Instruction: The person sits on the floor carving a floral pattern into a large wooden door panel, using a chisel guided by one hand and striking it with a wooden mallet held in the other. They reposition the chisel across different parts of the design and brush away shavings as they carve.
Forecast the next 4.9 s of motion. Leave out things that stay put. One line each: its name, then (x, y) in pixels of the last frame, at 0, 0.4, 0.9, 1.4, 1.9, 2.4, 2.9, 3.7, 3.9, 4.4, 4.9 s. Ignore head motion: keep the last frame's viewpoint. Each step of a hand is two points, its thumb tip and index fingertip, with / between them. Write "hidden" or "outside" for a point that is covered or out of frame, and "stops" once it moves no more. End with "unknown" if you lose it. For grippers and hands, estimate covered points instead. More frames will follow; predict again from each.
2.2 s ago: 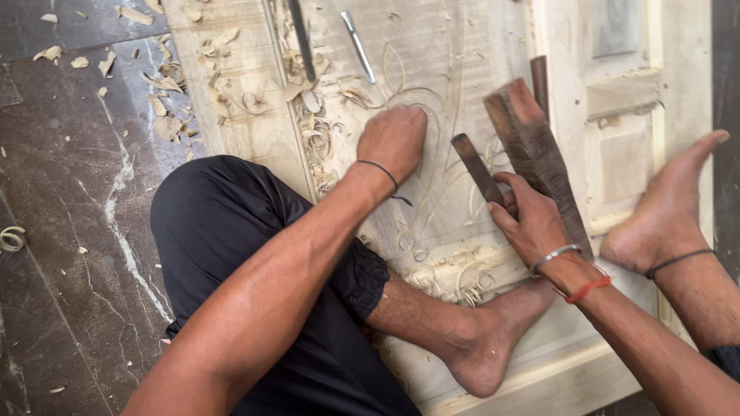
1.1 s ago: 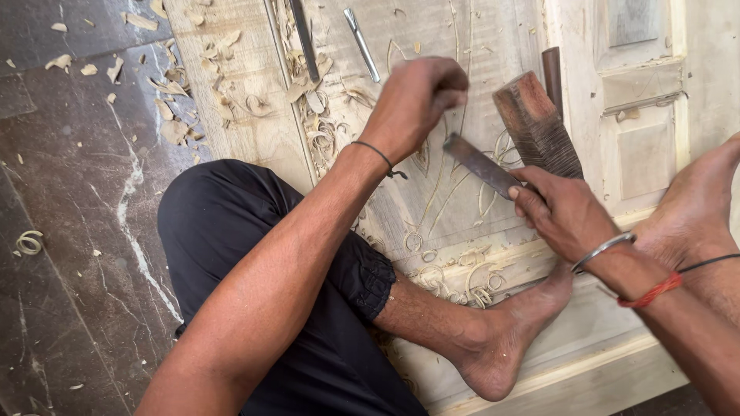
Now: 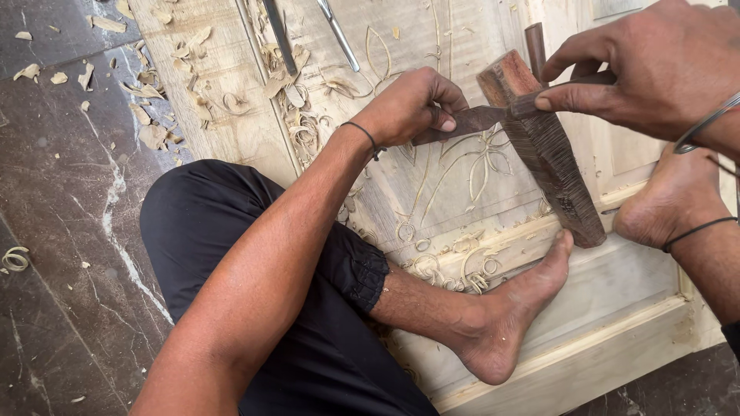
wide flat chisel with dark wooden handle: (520, 110) (526, 110) (525, 108) (530, 74) (374, 64) (358, 95) (345, 92) (327, 88) (312, 75) outside (359, 31)
dark wooden block mallet: (542, 148) (542, 148) (542, 148) (542, 148) (542, 148) (542, 148) (542, 148) (542, 148) (542, 148) (528, 135) (542, 147)
left hand: (454, 126)/(464, 118) (453, 127)/(461, 121) (450, 125)/(459, 115) (457, 110)/(469, 112) (401, 114)/(396, 88) (404, 128)/(394, 107) (387, 149)/(384, 145) (383, 94)/(370, 79) (368, 90)/(361, 65) outside outside/(369, 1)
right hand: (551, 116)/(572, 76) outside/(606, 26) outside/(644, 15) outside/(582, 7) (381, 37)/(345, 21) (354, 109)/(296, 90) (213, 138)/(211, 107) (428, 8)/(433, 2) (500, 79)/(523, 37) (504, 139)/(543, 81) (519, 155)/(564, 107)

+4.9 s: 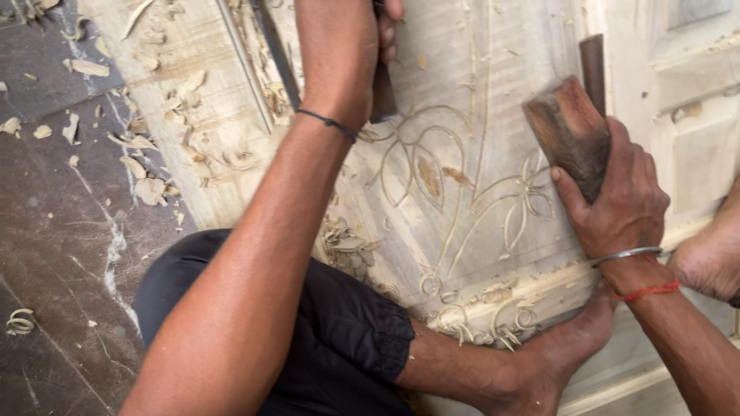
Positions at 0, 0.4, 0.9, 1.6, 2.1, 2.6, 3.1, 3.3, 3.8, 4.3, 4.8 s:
wide flat chisel with dark wooden handle: (377, 46) (408, 44) outside outside outside (246, 8) (191, 102) (255, 69) (295, 80) (310, 82) (380, 20)
dark wooden block mallet: (585, 168) (593, 161) (585, 162) (581, 158) (577, 158) (555, 136) (558, 120) (564, 132) (572, 165) (575, 169) (587, 164)
left hand: outside/(389, 12) outside outside outside outside outside (166, 17)/(194, 41) outside/(257, 40) (283, 12)/(308, 78) (308, 15)/(333, 79) outside/(409, 14)
right hand: (556, 174)/(615, 123) (557, 166)/(619, 115) (556, 165)/(611, 114) (553, 164)/(606, 115) (551, 163)/(605, 114) (525, 142)/(580, 84) (528, 131)/(576, 71) (537, 144)/(585, 82) (543, 172)/(588, 116) (545, 173)/(594, 118) (562, 185)/(603, 120)

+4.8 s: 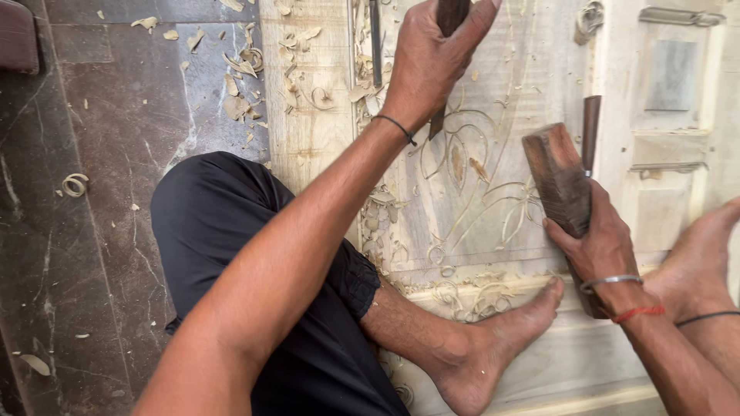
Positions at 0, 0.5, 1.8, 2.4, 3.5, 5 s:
wide flat chisel with dark wooden handle: (449, 40) (463, 31) (429, 33) (430, 32) (416, 54) (395, 68)
dark wooden block mallet: (569, 210) outside outside outside hidden (624, 21)
left hand: (488, 0)/(469, 43) outside/(488, 29) outside/(454, 43) outside/(451, 54) (448, 18)/(433, 74) (422, 32)/(415, 84)
right hand: (545, 225)/(586, 180) outside/(669, 197) outside/(670, 208) outside/(672, 206) outside/(666, 201) outside/(658, 200)

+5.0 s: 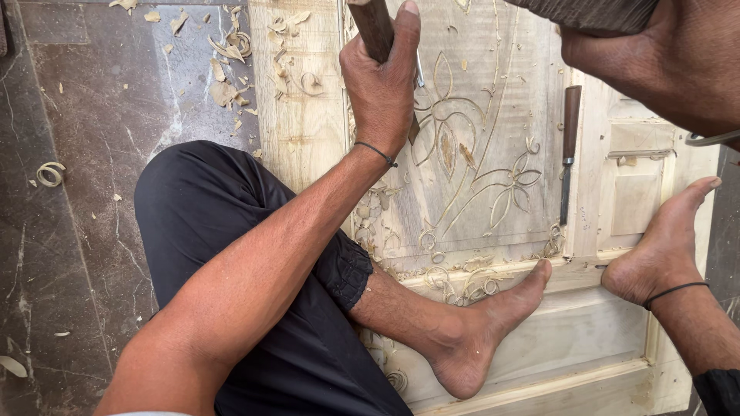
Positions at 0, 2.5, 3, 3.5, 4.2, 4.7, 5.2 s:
wide flat chisel with dark wooden handle: (385, 55) (361, 105) (376, 116) (366, 101) (367, 104) (377, 114) (341, 80)
dark wooden block mallet: (601, 14) (475, 24) (538, 58) (575, 65) (572, 86) (532, 60) (563, 102)
left hand: (412, 19)/(404, 72) (372, 62)/(373, 100) (386, 87)/(382, 103) (382, 56)/(379, 92) (374, 56)/(374, 94) (397, 80)/(393, 105) (350, 30)/(353, 58)
right hand: (719, 182)/(633, 186) (481, 13)/outside (516, 60)/(433, 17) (545, 128)/outside (540, 127)/outside (540, 77)/(499, 12) (546, 167)/(610, 66)

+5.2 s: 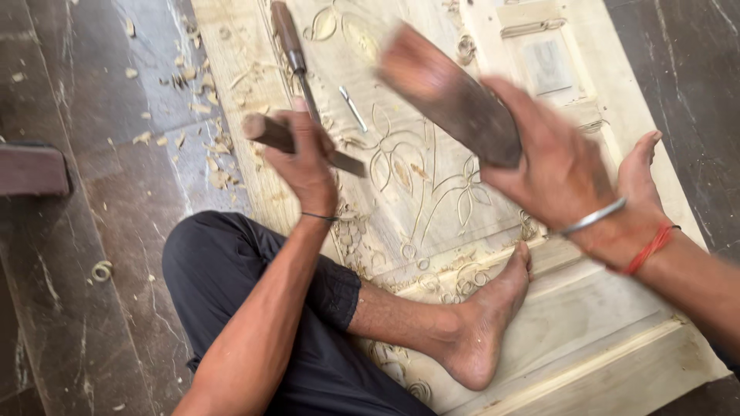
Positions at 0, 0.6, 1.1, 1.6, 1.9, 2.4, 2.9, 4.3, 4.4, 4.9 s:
wide flat chisel with dark wooden handle: (306, 147) (450, 84) (507, 186) (514, 166) (511, 142) (509, 133) (509, 142) (510, 151) (510, 151) (541, 174)
dark wooden block mallet: (468, 110) (497, 254) (529, 268) (539, 267) (544, 253) (688, 236) (665, 164) (656, 162) (676, 172) (663, 192)
left hand: (302, 110)/(313, 130) (473, 79)/(477, 53) (564, 206)/(568, 175) (575, 175)/(576, 137) (570, 140)/(566, 103) (566, 126)/(562, 90) (568, 136)/(567, 101) (574, 147)/(575, 112) (573, 147)/(573, 113) (600, 190)/(609, 150)
right hand: (482, 162)/(486, 75) (479, 261)/(499, 223) (513, 277)/(523, 249) (522, 276)/(531, 255) (529, 271)/(546, 231) (651, 195)/(679, 195) (634, 200)/(662, 203) (635, 197)/(669, 173) (640, 199)/(686, 174) (627, 206)/(682, 165)

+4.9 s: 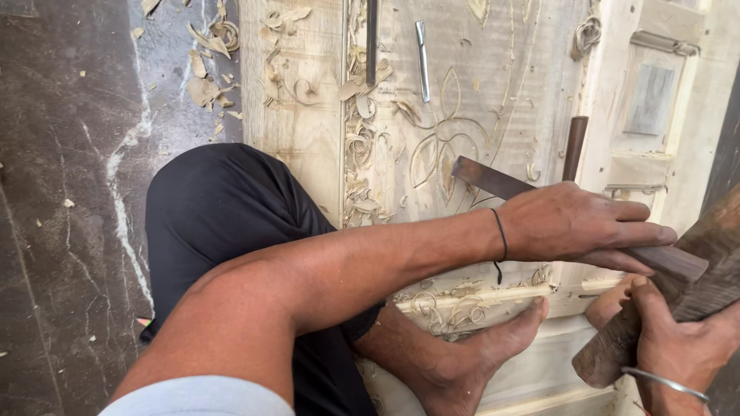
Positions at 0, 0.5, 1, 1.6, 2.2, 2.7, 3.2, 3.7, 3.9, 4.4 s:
wide flat chisel with dark wooden handle: (576, 217) (556, 200) (548, 195) (539, 193) (550, 216) (541, 209) (542, 211) (533, 211) stops
dark wooden block mallet: (682, 289) (676, 276) (682, 306) (676, 322) (648, 300) (641, 300) (658, 324) (633, 327) stops
left hand: (631, 266)/(660, 227) (619, 247)/(634, 203) (620, 236)/(632, 194) (611, 240)/(615, 203) (620, 273)/(633, 234) (611, 259)/(614, 224) (611, 261)/(607, 227) (599, 271)/(583, 234) (600, 276)/(581, 238) (609, 271)/(594, 237)
right hand: (638, 284)/(718, 274) (628, 284)/(712, 262) (632, 295)/(714, 281) (624, 304)/(706, 305) (600, 312)/(667, 300) (589, 312)/(657, 298) (596, 329)/(715, 321) (583, 331)/(690, 315) (579, 342)/(676, 323) (580, 336)/(671, 326)

